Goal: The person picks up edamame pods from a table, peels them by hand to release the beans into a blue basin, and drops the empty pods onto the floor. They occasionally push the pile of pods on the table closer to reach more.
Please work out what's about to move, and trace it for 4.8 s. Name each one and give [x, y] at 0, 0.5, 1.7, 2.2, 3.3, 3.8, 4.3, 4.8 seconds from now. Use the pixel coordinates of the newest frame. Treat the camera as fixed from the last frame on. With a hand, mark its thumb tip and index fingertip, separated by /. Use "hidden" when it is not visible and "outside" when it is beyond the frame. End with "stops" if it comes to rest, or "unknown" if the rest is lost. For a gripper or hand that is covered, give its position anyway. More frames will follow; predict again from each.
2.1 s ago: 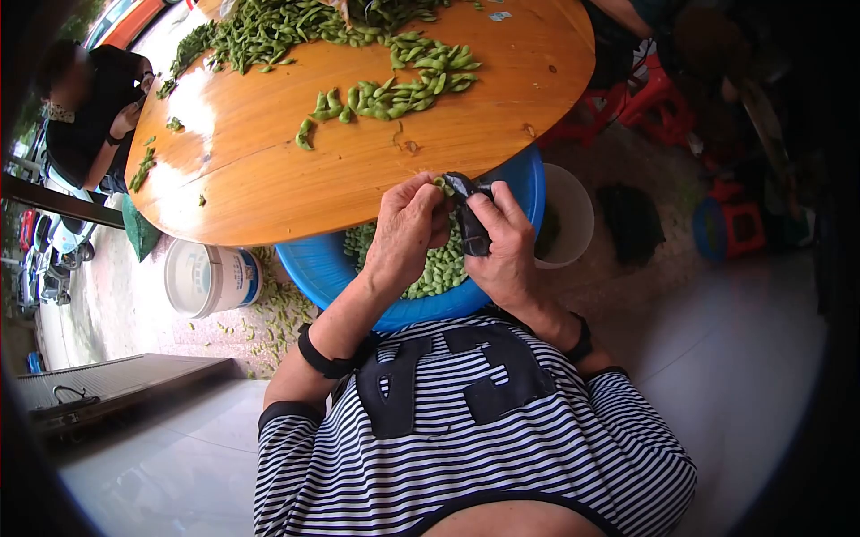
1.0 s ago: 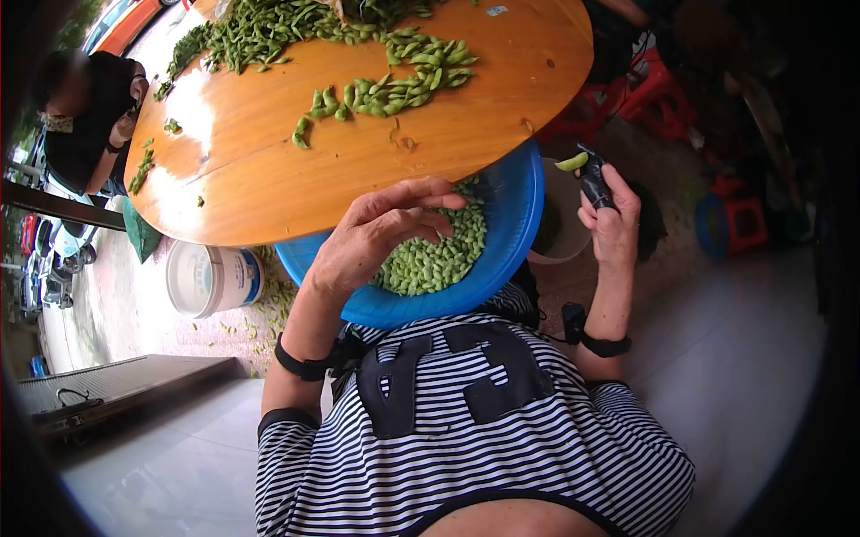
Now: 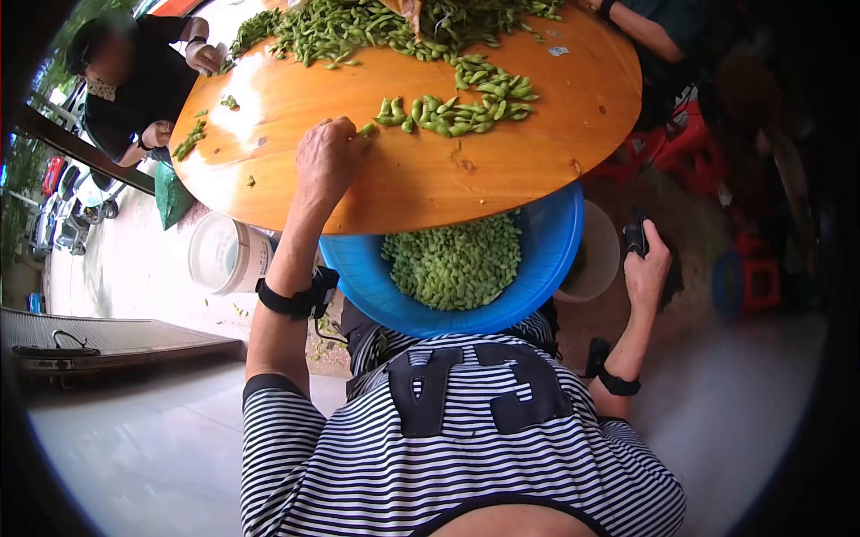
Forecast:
green edamame pod: [367, 130] [367, 130] [367, 130] [367, 130] [367, 130] [353, 134] [335, 140] [472, 188]
left hand: [360, 139]/[349, 135] [343, 122]/[343, 118] [489, 231]/[489, 206] [426, 266]/[446, 255] [566, 227]/[590, 186] [368, 131]/[363, 124] [334, 146]/[331, 139] [471, 198]/[462, 191]
right hand: [637, 249]/[640, 219] [596, 234]/[592, 206] [525, 262]/[510, 240] [564, 251]/[562, 230] [635, 245]/[649, 225] [640, 239]/[652, 218] [600, 231]/[600, 204] [505, 225]/[481, 216]

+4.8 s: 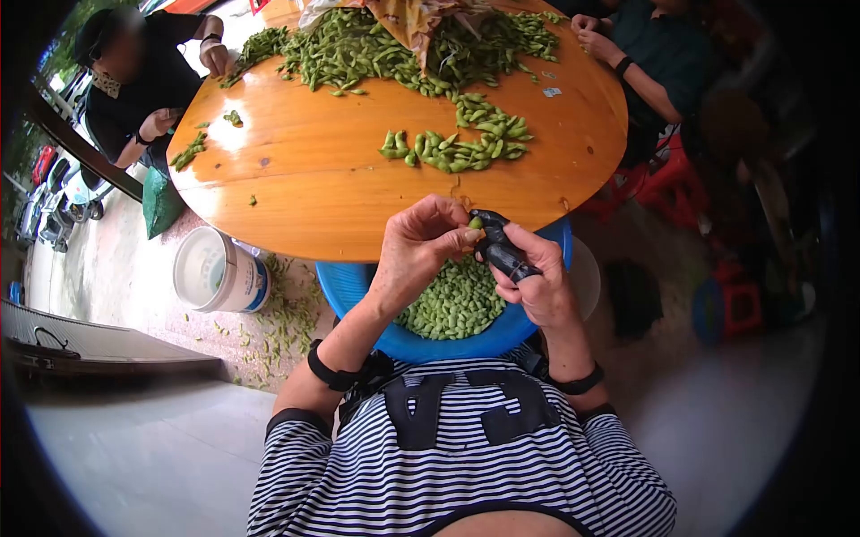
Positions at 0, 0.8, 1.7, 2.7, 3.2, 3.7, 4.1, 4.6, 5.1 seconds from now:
green edamame pod: [476, 224] [469, 245] hidden hidden hidden hidden hidden hidden hidden
left hand: [475, 234]/[467, 227] [462, 247]/[462, 233] [431, 299]/[442, 295] [601, 326]/[621, 288] [444, 247]/[441, 195] [409, 218]/[398, 181] [349, 166]/[322, 142] [295, 175]/[278, 150] [398, 213]/[386, 172]
right hand: [504, 259]/[483, 250] [508, 272]/[487, 253] [544, 296]/[532, 280] [643, 252]/[651, 220] [631, 274]/[636, 240] [618, 275]/[621, 242] stops

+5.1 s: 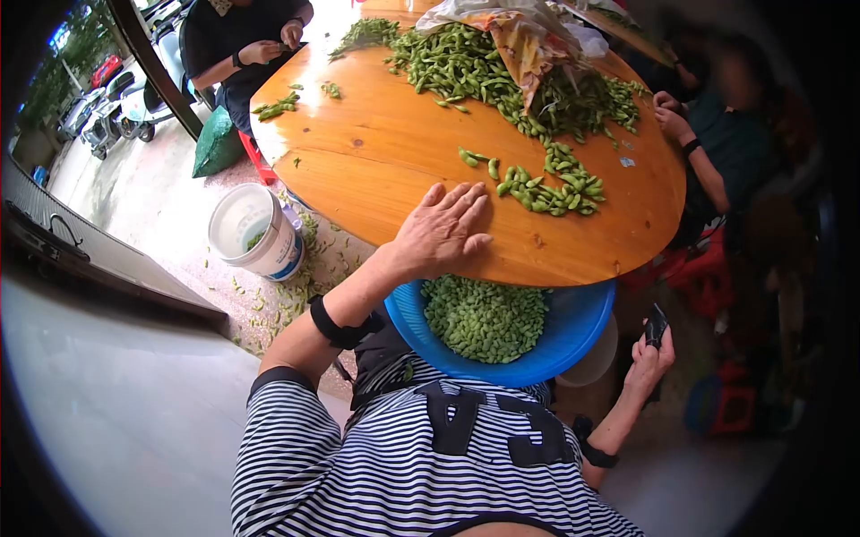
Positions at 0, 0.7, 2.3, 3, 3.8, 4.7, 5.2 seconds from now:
left hand: [479, 233]/[477, 191] [303, 155]/[304, 150] [270, 156]/[252, 153] [246, 214]/[217, 208] [646, 336]/[654, 349] [497, 210]/[513, 194] [524, 530]/[547, 490]
right hand: [646, 343]/[651, 314] [644, 348]/[654, 318] [639, 345]/[640, 318] [632, 331]/[629, 313] [673, 323]/[691, 314] [645, 336]/[651, 315] [642, 332]/[644, 316]

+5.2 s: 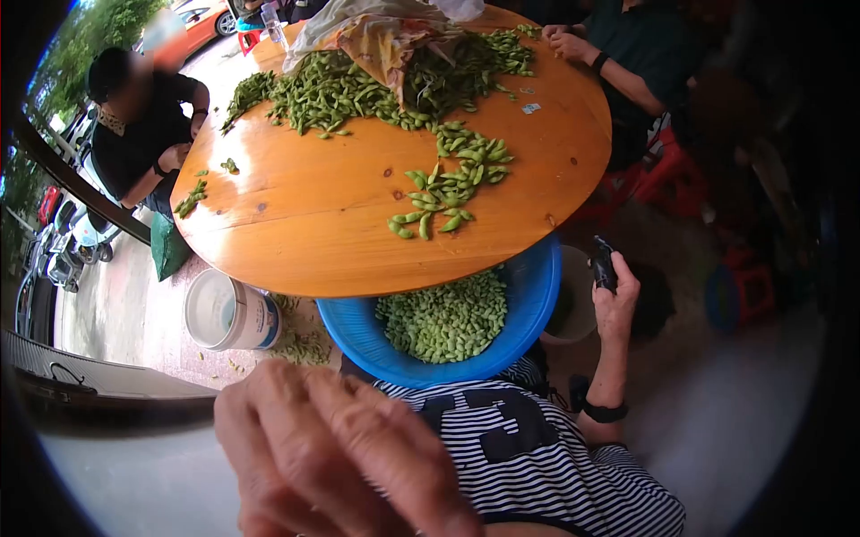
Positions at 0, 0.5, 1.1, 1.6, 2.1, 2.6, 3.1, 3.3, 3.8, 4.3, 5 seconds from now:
green edamame pod: [400, 230] [400, 230] [400, 230] [400, 230] [400, 230] [432, 231] [465, 233] [469, 244] [470, 251] [468, 249] [474, 253]
left hand: outside/[364, 523] outside outside outside [393, 201]/[397, 192] [432, 216]/[434, 215] [461, 245]/[456, 243] [456, 252]/[462, 248] [465, 263]/[464, 265] stops
right hand: [602, 275]/[599, 258] [550, 228]/[531, 212] [516, 201]/[501, 187] [516, 201]/[502, 191] [514, 200]/[498, 185] [499, 238]/[484, 213] [495, 264]/[472, 248] [514, 265]/[485, 248] [501, 277]/[478, 267] [494, 288]/[473, 270] [504, 287]/[480, 278]

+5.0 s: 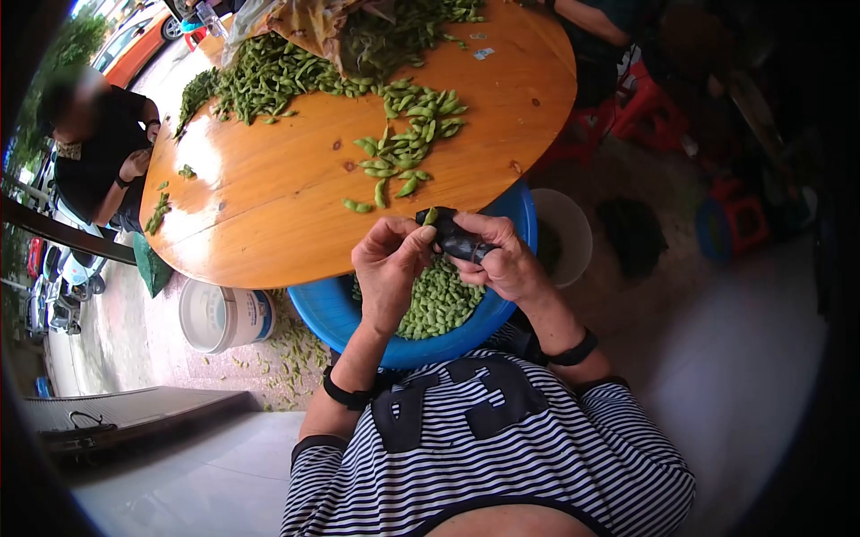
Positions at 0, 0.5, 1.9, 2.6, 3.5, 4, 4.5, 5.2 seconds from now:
green edamame pod: [430, 217] [423, 230] [462, 242] hidden hidden hidden hidden hidden
green edamame pod: [407, 187] [407, 187] [407, 187] [420, 194] [434, 230] [437, 246] [437, 241] [561, 195]
left hand: [426, 226]/[423, 235] [438, 226]/[426, 229] [440, 254]/[455, 245] [421, 203]/[415, 197] [433, 242]/[426, 238] [424, 250]/[418, 241] [430, 252]/[429, 249] [394, 234]/[395, 220]
right hand: [467, 250]/[439, 244] [462, 265]/[436, 245] [497, 231]/[466, 195] [512, 234]/[493, 203] [476, 259]/[450, 249] [486, 263]/[457, 243] [471, 265]/[453, 244] [576, 224]/[575, 200]

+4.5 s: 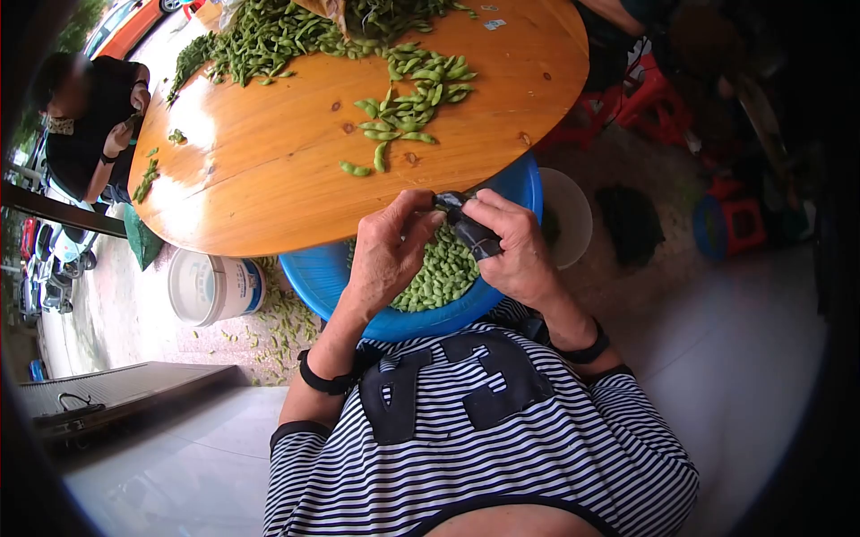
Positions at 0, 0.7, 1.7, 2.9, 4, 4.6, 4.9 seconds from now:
green edamame pod: [441, 208] [573, 169] hidden hidden hidden hidden hidden
green edamame pod: [380, 156] [380, 156] [442, 185] [430, 151] [445, 191] [440, 172] [436, 171]
left hand: [433, 219]/[431, 216] [394, 198]/[397, 184] [430, 192]/[430, 198] [420, 134]/[415, 155] [445, 193]/[444, 204] [434, 176]/[439, 175] [430, 167]/[447, 164]
right hand: [477, 235]/[459, 211] [587, 200]/[588, 175] [479, 218]/[451, 206] [468, 149]/[445, 121] [482, 197]/[449, 155] [460, 186]/[450, 144] [459, 197]/[449, 156]

